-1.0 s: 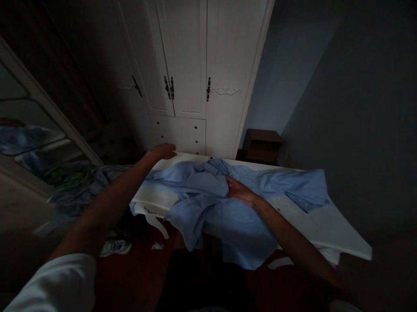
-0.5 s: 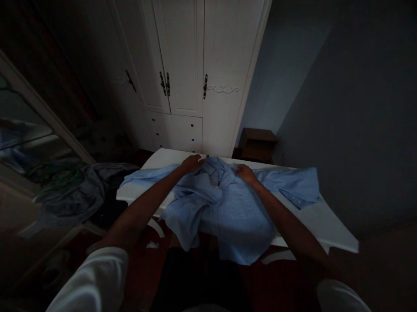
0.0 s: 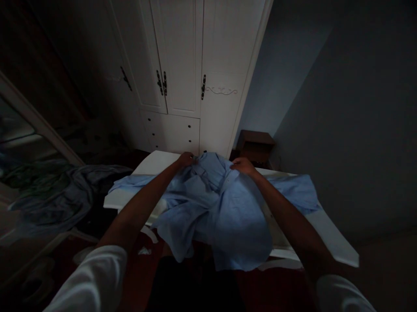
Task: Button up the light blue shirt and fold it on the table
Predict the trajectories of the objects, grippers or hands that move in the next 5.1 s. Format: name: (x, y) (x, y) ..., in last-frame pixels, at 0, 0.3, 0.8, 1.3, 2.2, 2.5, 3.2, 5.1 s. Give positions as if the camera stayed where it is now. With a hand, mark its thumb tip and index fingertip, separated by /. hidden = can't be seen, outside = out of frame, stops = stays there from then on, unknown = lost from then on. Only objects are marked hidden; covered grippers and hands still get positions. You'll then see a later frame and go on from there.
light blue shirt: (215, 204) (213, 195) (212, 202) (211, 201) (210, 201) (210, 198) (207, 199) (209, 207)
right hand: (232, 168)/(232, 168) (237, 154)/(237, 151) (230, 164)/(231, 162) (210, 165)/(206, 161) (216, 167)/(211, 164) (216, 156)/(213, 156) (231, 181)/(226, 178) (252, 183)/(252, 179)

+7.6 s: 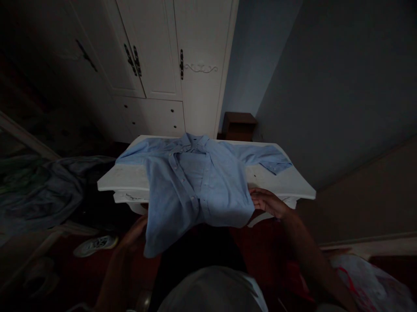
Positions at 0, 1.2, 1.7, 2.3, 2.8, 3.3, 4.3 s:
light blue shirt: (197, 178) (193, 188) (194, 186) (193, 185) (195, 181) (197, 182) (199, 180)
left hand: (156, 216)/(158, 217) (137, 225)/(133, 231) (136, 228)/(135, 231) (142, 196)/(141, 194) (179, 143)/(178, 138) (186, 141)/(187, 141) (191, 144)/(193, 141)
right hand: (252, 196)/(250, 194) (248, 207)/(255, 211) (240, 225)/(238, 221) (246, 200)/(248, 206) (208, 147)/(202, 142) unknown

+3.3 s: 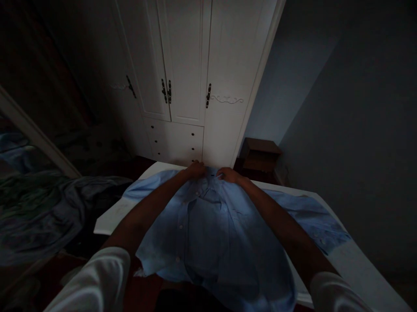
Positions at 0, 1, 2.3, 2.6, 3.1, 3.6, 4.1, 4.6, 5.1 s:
light blue shirt: (210, 231) (212, 227) (208, 220) (207, 227) (209, 227) (208, 227) (207, 228) (206, 236) (207, 233)
left hand: (203, 176)/(205, 176) (208, 178)/(211, 175) (187, 200)/(189, 197) (176, 274)/(175, 264) (192, 305)/(192, 285) outside/(191, 301) (194, 295)/(193, 285) (192, 304)/(194, 301) (184, 311)/(188, 288)

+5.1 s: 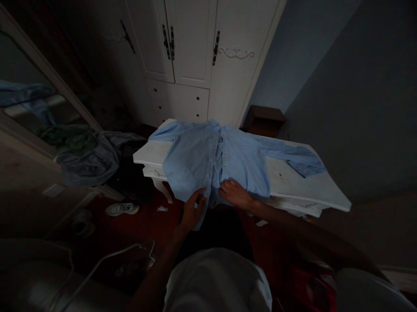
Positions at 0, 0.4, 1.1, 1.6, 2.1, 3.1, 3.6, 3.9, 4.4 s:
left hand: (204, 198)/(205, 190) (205, 198)/(209, 194) (207, 194)/(211, 192) (216, 192)/(219, 190) (218, 191)/(223, 189) (221, 193)/(221, 185) (215, 188)/(216, 183) stops
right hand: (223, 193)/(222, 194) (224, 191)/(220, 190) (234, 192)/(233, 194) (234, 194)/(228, 194) (225, 193)/(220, 193) (222, 189)/(218, 186) (219, 185)/(215, 186) stops

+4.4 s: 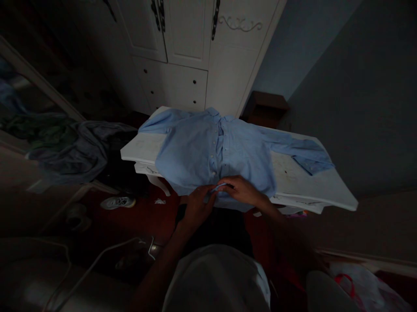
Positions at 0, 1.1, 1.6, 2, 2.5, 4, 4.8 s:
left hand: (216, 192)/(217, 187) (214, 197)/(218, 193) (215, 195)/(218, 192) (213, 193)/(217, 192) (214, 195)/(216, 194) (213, 195)/(208, 192) (179, 191)/(166, 186)
right hand: (219, 187)/(215, 189) (224, 193)/(216, 192) (226, 189)/(218, 191) (226, 186)/(218, 190) (225, 196)/(223, 196) (221, 196)/(220, 200) unknown

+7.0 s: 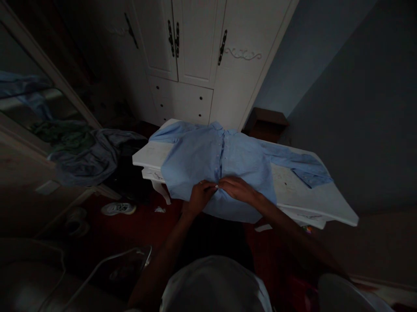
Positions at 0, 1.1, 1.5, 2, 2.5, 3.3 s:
left hand: (216, 187)/(218, 187) (219, 190)/(220, 184) (214, 190)/(215, 182) (216, 190)/(211, 182) (215, 189)/(213, 184) (215, 189)/(214, 187)
right hand: (221, 188)/(217, 188) (220, 187)/(217, 187) (218, 186)/(216, 187) (219, 186)/(216, 187) (219, 185)/(217, 187) (222, 183)/(221, 179)

